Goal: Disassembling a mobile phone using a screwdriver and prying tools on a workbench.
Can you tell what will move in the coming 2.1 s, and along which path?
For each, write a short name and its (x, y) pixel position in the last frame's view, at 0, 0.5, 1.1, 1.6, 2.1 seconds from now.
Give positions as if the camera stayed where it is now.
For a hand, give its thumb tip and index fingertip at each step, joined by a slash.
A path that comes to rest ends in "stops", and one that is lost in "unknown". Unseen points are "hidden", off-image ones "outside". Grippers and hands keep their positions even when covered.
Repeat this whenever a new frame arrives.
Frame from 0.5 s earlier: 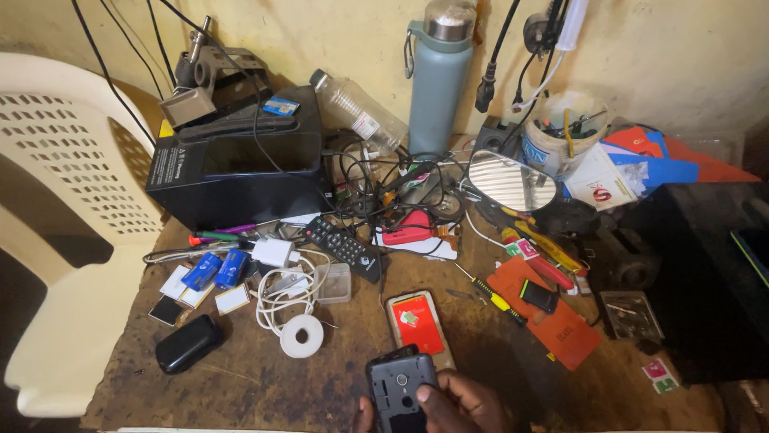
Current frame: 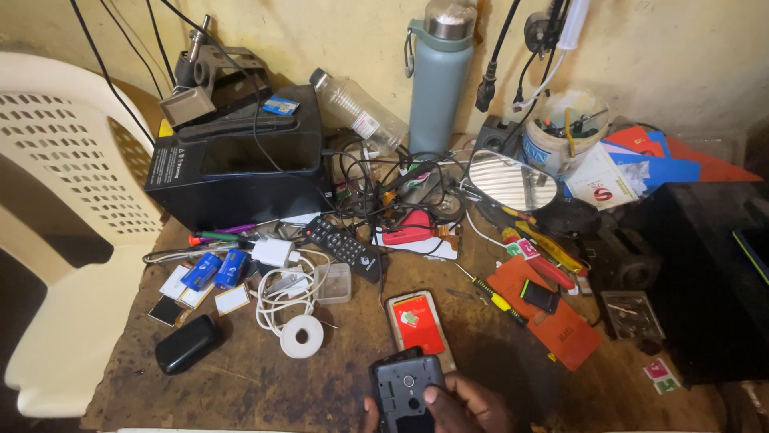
black smartphone body: hidden (396, 392) (382, 387) (386, 389) (378, 390)
dark phone back cover: (410, 396) (468, 372) (467, 355) stops
right hand: (428, 390)/(424, 406) (492, 355)/(488, 355) (463, 346)/(463, 317) (478, 359)/(487, 328) (487, 363)/(489, 323)

